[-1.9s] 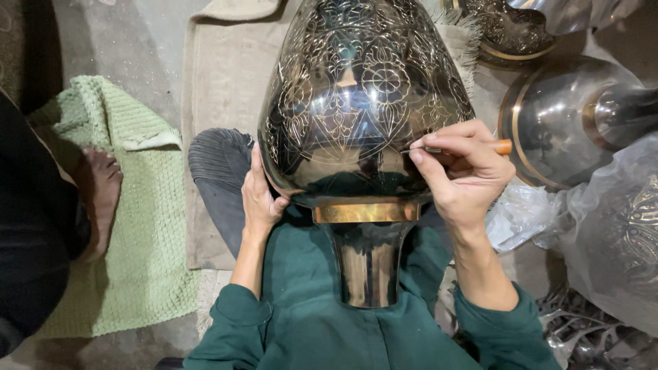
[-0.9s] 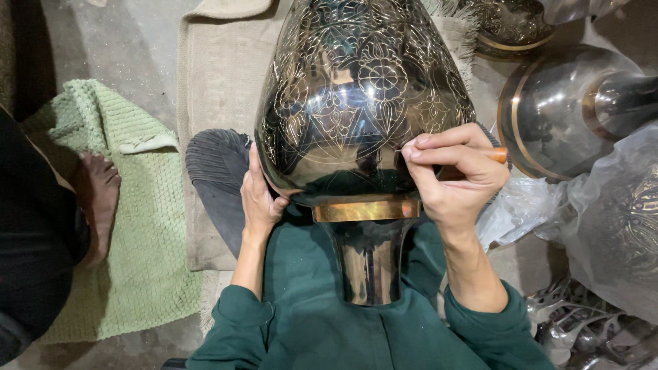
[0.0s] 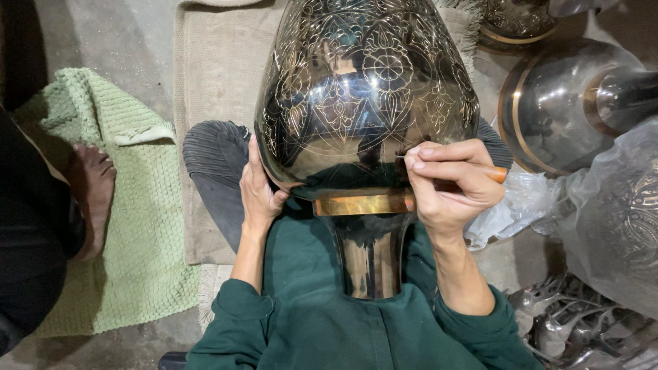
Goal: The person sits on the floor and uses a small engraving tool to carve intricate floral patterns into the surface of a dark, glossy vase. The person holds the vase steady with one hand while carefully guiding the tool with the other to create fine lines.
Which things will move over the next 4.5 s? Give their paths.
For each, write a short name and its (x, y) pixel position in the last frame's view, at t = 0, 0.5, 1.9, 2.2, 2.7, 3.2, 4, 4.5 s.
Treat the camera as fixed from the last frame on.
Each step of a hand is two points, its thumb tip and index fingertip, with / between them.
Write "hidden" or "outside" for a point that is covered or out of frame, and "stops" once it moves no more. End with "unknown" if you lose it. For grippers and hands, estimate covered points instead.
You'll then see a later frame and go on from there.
orange-handled engraving tool: (454, 166) (449, 178) (432, 156) (433, 157) (429, 157) (427, 155) (429, 154) (436, 131)
right hand: (408, 155)/(419, 164) (402, 162)/(411, 175) (387, 147)/(394, 150) (389, 147)/(396, 149) (384, 153)/(388, 154) (385, 151)/(386, 155) (393, 167)/(387, 169) (392, 137)/(399, 130)

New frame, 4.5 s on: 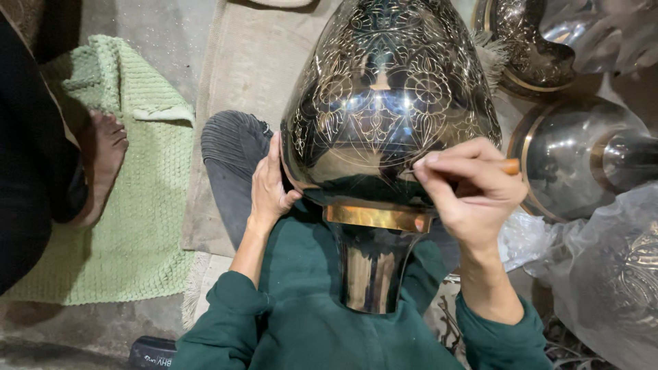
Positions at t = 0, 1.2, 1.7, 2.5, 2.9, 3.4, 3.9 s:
orange-handled engraving tool: (467, 168) (456, 185) (455, 186) (466, 182) (431, 144) (424, 136) (421, 139)
right hand: (421, 164)/(431, 160) (414, 184)/(416, 188) (413, 185)/(413, 189) (422, 174)/(432, 172) (408, 169)/(394, 162) (408, 166)/(397, 166) (418, 171)/(407, 174)

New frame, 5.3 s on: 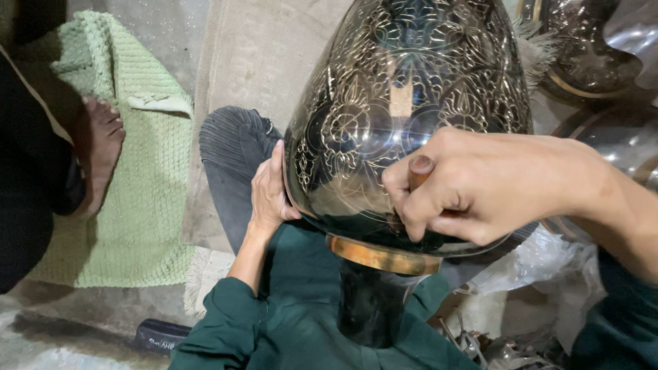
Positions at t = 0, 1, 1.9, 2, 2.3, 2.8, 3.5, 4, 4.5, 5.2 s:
orange-handled engraving tool: (416, 188) (494, 258) (486, 273) (485, 274) (480, 284) (467, 294) (502, 252) (504, 224) (507, 221) (500, 215)
left hand: (302, 219)/(276, 141) (295, 211)/(274, 133) (292, 213)/(273, 132) (291, 213)/(273, 132) (291, 213)/(272, 132) (291, 212)/(273, 132) (295, 205)/(272, 128) (292, 210)/(272, 132) (295, 212)/(272, 135) (299, 214)/(276, 137)
right hand: (436, 226)/(427, 235) (450, 233)/(460, 242) (445, 233)/(451, 252) (445, 232)/(450, 253) (441, 236)/(447, 258) (431, 245)/(434, 268) (462, 230)/(479, 233) (448, 233)/(455, 240) (468, 239)/(468, 250) (475, 244)/(480, 253)

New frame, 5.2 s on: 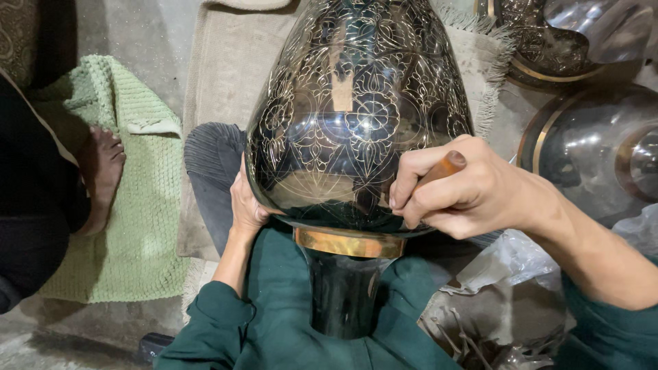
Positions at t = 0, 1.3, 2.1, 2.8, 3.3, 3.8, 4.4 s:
dark glossy engraved vase: (359, 142) (364, 148) (364, 129) (370, 145) (365, 151) (368, 150) (373, 148)
orange-handled engraving tool: (431, 182) (476, 253) (458, 251) (450, 242) (426, 240) (443, 232) hidden
left hand: (270, 213)/(248, 145) (264, 202)/(256, 145) (262, 103)/(286, 101) (264, 103)/(292, 100) (248, 103)/(282, 95) (255, 120)/(279, 115) (255, 111)/(280, 97)
right hand: (414, 214)/(415, 220) (485, 245)/(486, 233) (477, 222)/(466, 202) (477, 213)/(448, 222) (453, 209)/(420, 219) (480, 204)/(446, 203) (445, 203)/(425, 202)

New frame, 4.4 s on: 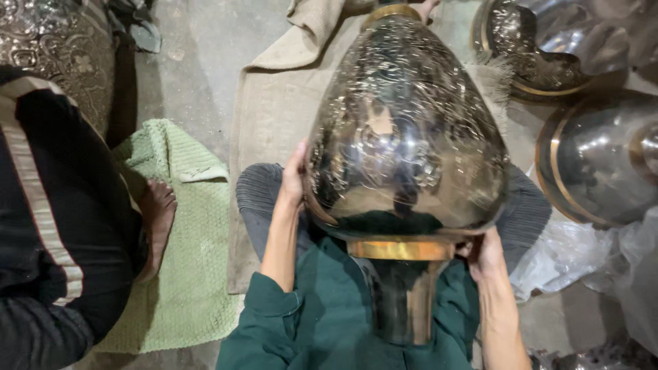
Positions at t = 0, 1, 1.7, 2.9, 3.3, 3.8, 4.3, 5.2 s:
orange-handled engraving tool: hidden (481, 210) (485, 215) (483, 215) (482, 216) (481, 221) (481, 230) (475, 246)
left hand: (301, 143)/(319, 132) (341, 189)/(310, 146) (341, 190)/(310, 147) unknown
right hand: (481, 211)/(460, 214) (441, 201)/(454, 194) (441, 202)/(453, 207) (438, 209)/(447, 215) (438, 210)/(448, 216) (440, 214)/(448, 224) (440, 226)/(448, 231) (440, 245)/(445, 248)

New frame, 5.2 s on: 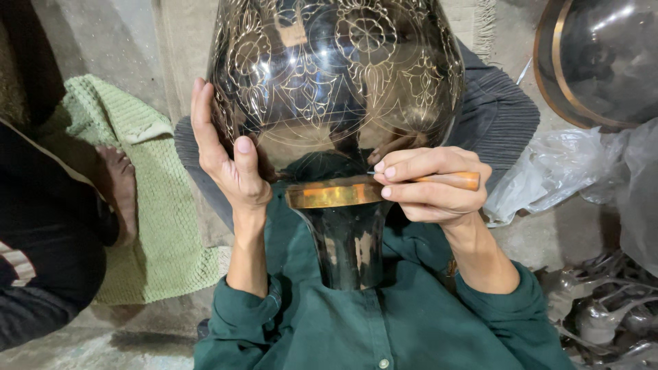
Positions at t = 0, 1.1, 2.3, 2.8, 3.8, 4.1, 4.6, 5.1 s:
orange-handled engraving tool: (427, 178) (453, 131) (446, 146) (442, 157) (426, 180) (422, 185) (424, 189) (441, 134)
left hand: (242, 138)/(207, 92) (241, 131)/(203, 79) (241, 133)/(203, 81) (242, 130)/(202, 81) (243, 129)/(202, 80) (242, 129)/(201, 80) (242, 133)/(202, 83) (239, 137)/(199, 85)
right hand: (386, 181)/(388, 185) (401, 125)/(412, 130) (398, 131)/(410, 144) (394, 141)/(407, 156) (382, 160)/(390, 178) (377, 165)/(386, 182) (380, 170)/(388, 187) (391, 131)/(402, 139)

